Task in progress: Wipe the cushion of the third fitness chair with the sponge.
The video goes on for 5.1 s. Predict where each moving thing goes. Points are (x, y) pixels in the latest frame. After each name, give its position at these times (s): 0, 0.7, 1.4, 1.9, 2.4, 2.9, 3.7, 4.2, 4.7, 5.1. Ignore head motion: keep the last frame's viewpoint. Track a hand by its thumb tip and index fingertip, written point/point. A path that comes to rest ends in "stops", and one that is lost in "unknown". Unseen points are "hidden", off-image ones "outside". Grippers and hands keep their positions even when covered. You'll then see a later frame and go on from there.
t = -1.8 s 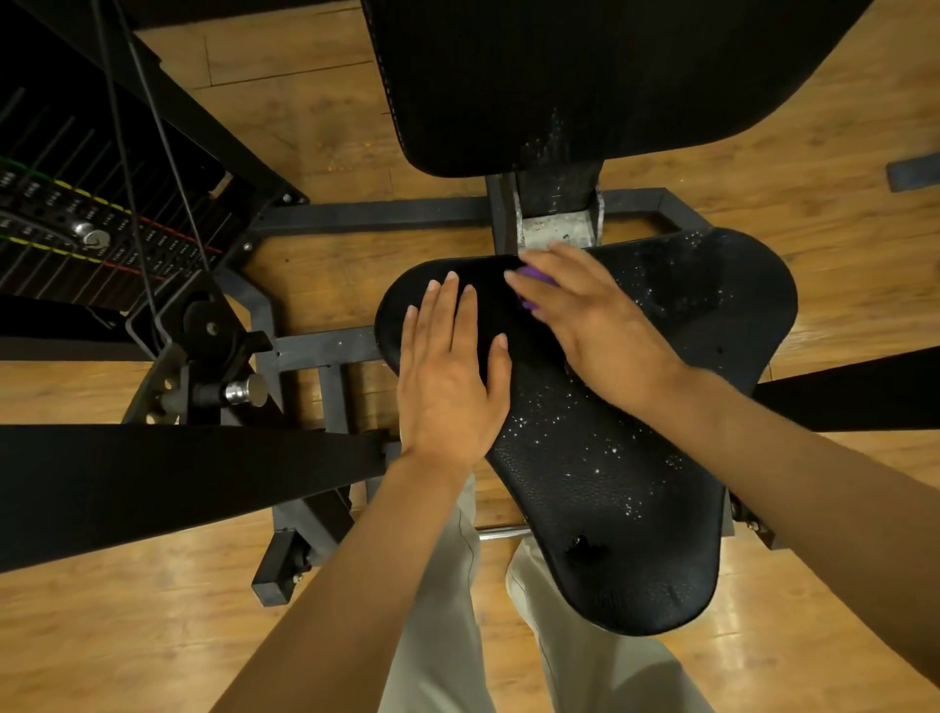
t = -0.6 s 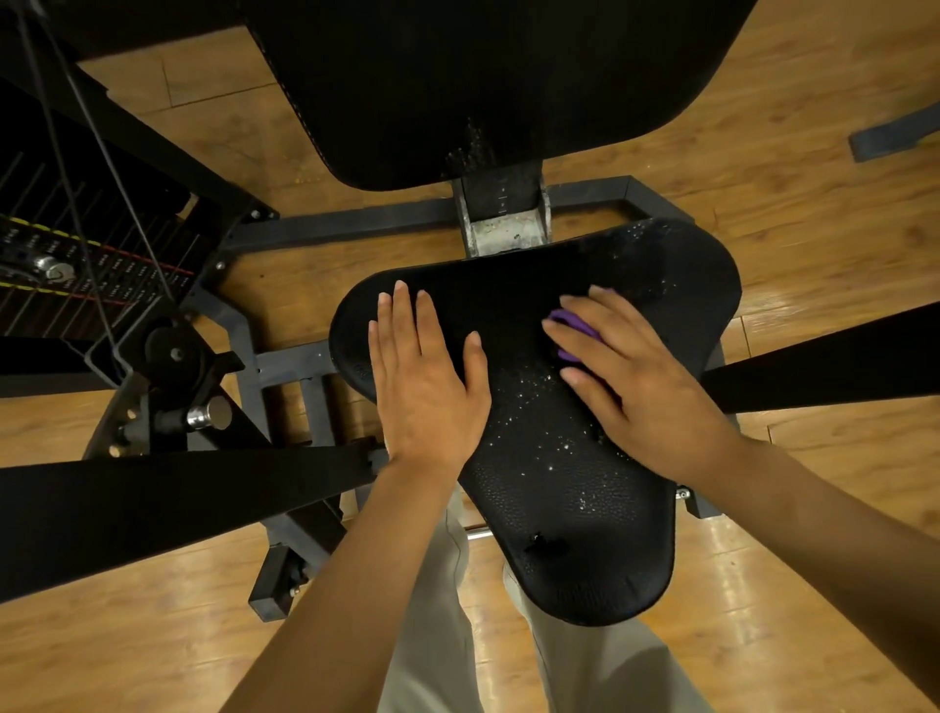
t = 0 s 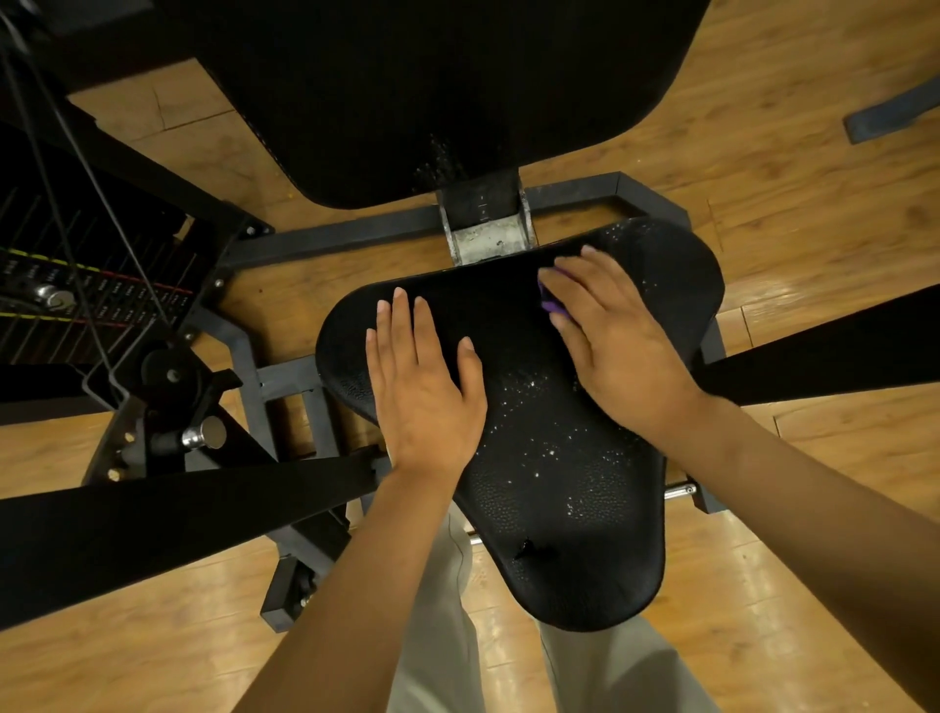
purple and black sponge: (555, 298) (590, 235) (634, 223) (656, 304) (654, 337) (652, 304) (613, 471) (621, 384) (609, 422) (615, 390)
right hand: (558, 314)/(551, 277) (596, 248)/(589, 215) (640, 236)/(631, 204) (658, 327)/(637, 289) (652, 359)/(647, 317) (641, 322)/(637, 285) (613, 488)/(594, 450) (625, 399)/(620, 359) (615, 436)/(604, 394) (619, 403)/(617, 363)

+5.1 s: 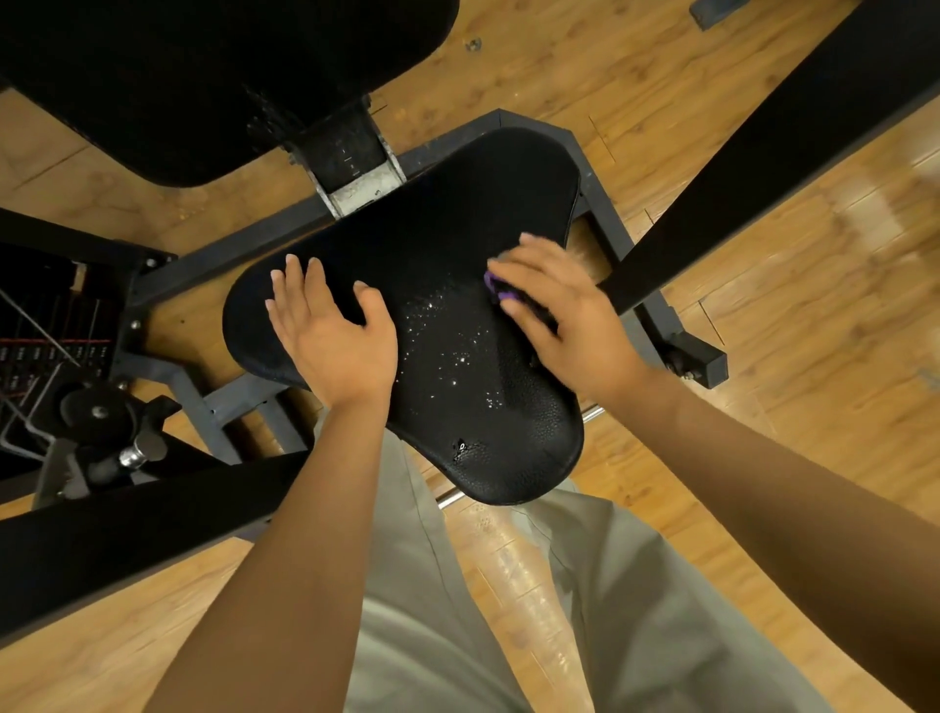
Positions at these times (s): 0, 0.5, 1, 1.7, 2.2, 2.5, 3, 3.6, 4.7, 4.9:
purple and black sponge: (502, 288) (512, 364) (532, 420) (468, 324) (491, 422) (495, 444) (422, 248) (427, 335) (343, 280) (360, 318)
left hand: (348, 283)/(305, 259) (347, 283)/(305, 260) (347, 283)/(307, 257) (348, 285)/(309, 261) (346, 306)/(309, 261) (347, 312)/(312, 268) (345, 316)/(315, 273) (343, 321)/(316, 276) (326, 333)/(311, 287) (323, 335)/(309, 290)
right hand: (508, 298)/(498, 265) (519, 374)/(494, 348) (531, 428)/(510, 400) (475, 341)/(456, 311) (494, 438)/(470, 416) (495, 453)/(468, 439) (433, 262)/(422, 234) (435, 355)/(408, 332) (353, 297)/(341, 265) (369, 329)/(352, 303)

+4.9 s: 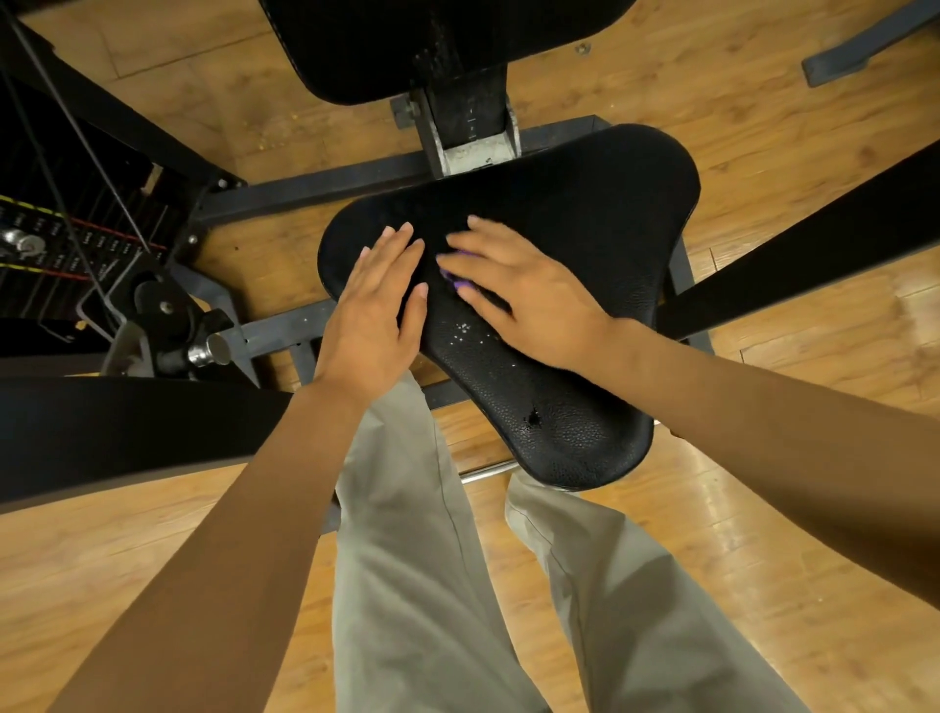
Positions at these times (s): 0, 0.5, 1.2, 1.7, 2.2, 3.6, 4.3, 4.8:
purple and black sponge: (458, 273) (496, 331) (504, 379) (382, 281) (485, 381) (462, 312) (517, 422) (500, 419)
left hand: (417, 281)/(413, 235) (395, 288)/(383, 243) (371, 297)/(370, 251) (354, 308)/(354, 255) (353, 301)/(353, 253) (413, 311)/(353, 255) (429, 314)/(379, 262) (446, 325)/(392, 276)
right hand: (466, 285)/(452, 258) (494, 348)/(469, 320) (505, 404)/(473, 384) (397, 300)/(379, 256) (479, 396)/(460, 371) (459, 321)/(467, 283) (518, 427)/(516, 383) (525, 428)/(508, 381)

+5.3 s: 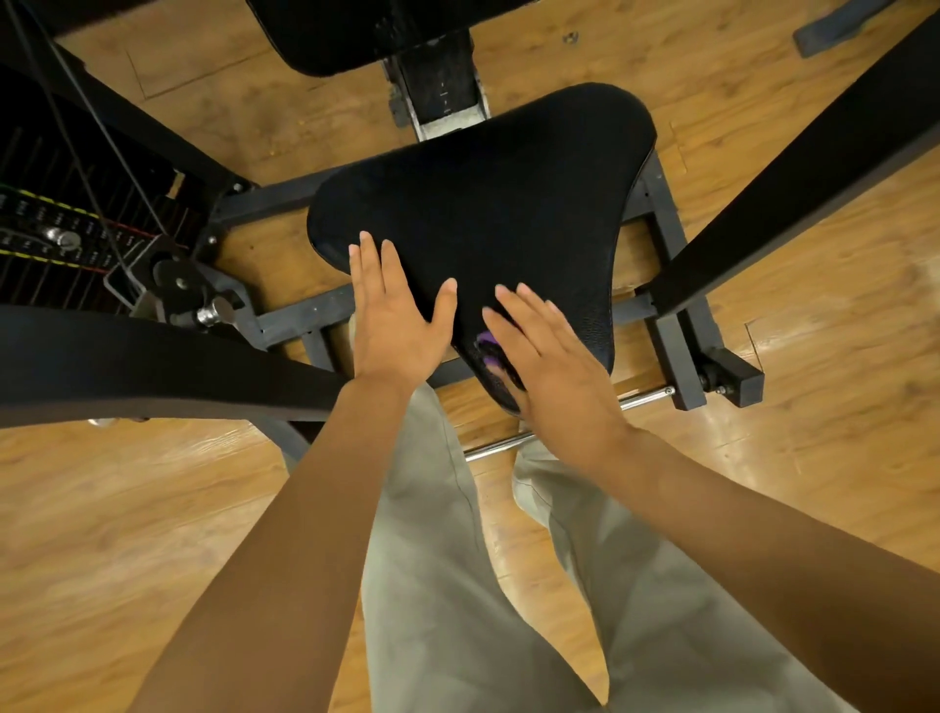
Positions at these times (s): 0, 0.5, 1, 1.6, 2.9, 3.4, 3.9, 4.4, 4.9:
purple and black sponge: (492, 350) (533, 291) (539, 372) (492, 361) (370, 281) (378, 295) (364, 282) (328, 273) (346, 280)
left hand: (444, 277)/(378, 235) (466, 281)/(381, 242) (455, 291)/(384, 240) (422, 307)/(390, 248) (380, 275)/(306, 226) (382, 270)/(302, 226) (384, 278)/(300, 234) (354, 269)/(300, 234) (396, 291)/(307, 246)
right hand: (506, 360)/(496, 308) (526, 307)/(518, 273) (526, 396)/(516, 351) (482, 361)/(489, 326) (353, 278)/(332, 258) (393, 305)/(364, 282) (385, 294)/(351, 270) (343, 276)/(313, 251) (358, 282)/(334, 254)

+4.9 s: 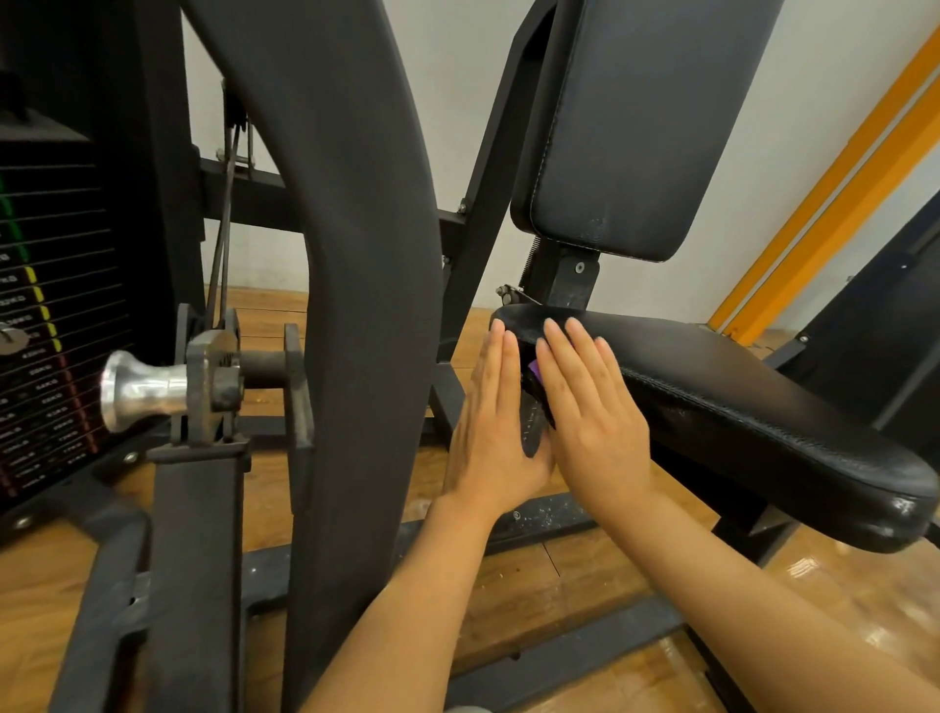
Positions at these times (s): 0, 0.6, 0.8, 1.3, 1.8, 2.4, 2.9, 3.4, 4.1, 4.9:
purple and black sponge: (538, 376) (584, 412) (562, 365) (618, 421) (609, 409) (676, 463) (743, 517) hidden hidden (786, 468)
left hand: (559, 426)/(505, 330) (555, 407)/(506, 330) (554, 402)/(504, 329) (558, 390)/(539, 328) (550, 388)/(535, 330) (551, 388)/(534, 330) (556, 388)/(538, 328) (561, 390)/(540, 329) (603, 394)/(606, 342) (681, 421)/(668, 362)
right hand: (554, 380)/(549, 333) (628, 417)/(602, 369) (583, 369)/(584, 316) (622, 428)/(637, 380) (620, 400)/(625, 351) (612, 394)/(633, 351) (748, 479)/(767, 427) (672, 438)/(673, 374) (643, 382)/(660, 343) (760, 464)/(765, 417)

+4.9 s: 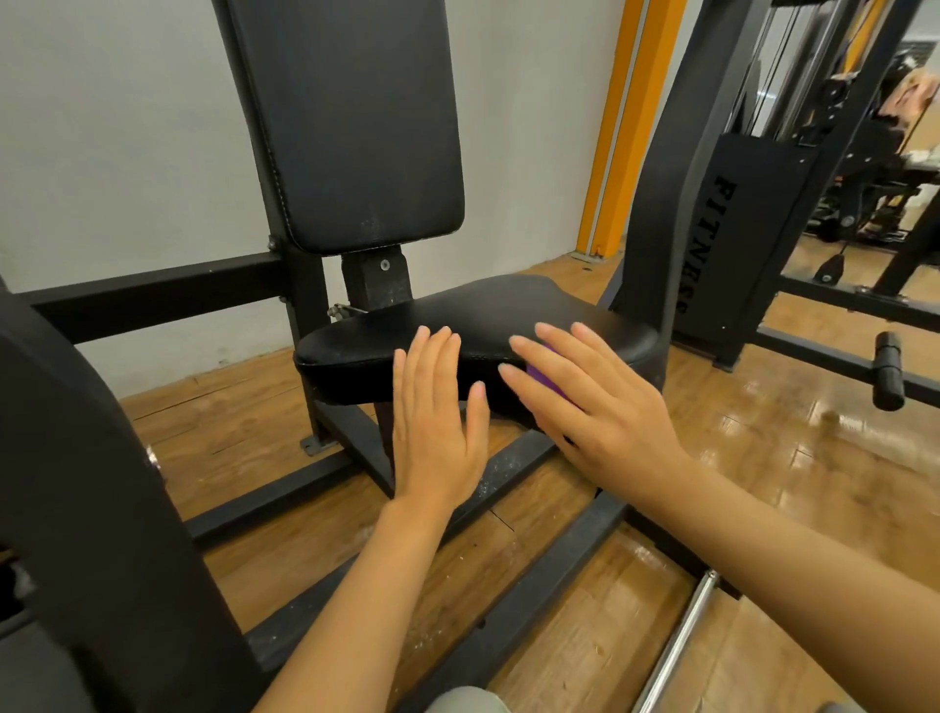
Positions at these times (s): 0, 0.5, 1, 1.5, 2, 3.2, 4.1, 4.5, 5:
purple and black sponge: (546, 382) (593, 405) (623, 414) (626, 360) (677, 371) (664, 362) (668, 345) (661, 342) (674, 339)
left hand: (470, 377)/(446, 331) (506, 374)/(485, 330) (539, 366)/(529, 330) (556, 361)/(530, 329) (609, 361)/(583, 329) (617, 356)/(576, 329) (618, 361)/(573, 331) (622, 359)/(583, 331) (642, 346)/(612, 327)
right hand: (532, 386)/(513, 349) (553, 385)/(578, 334) (601, 393)/(621, 346) (609, 344)/(605, 299) (642, 366)/(692, 310) (652, 380)/(652, 345) (662, 348)/(660, 306) (651, 351)/(650, 307) (655, 371)/(690, 314)

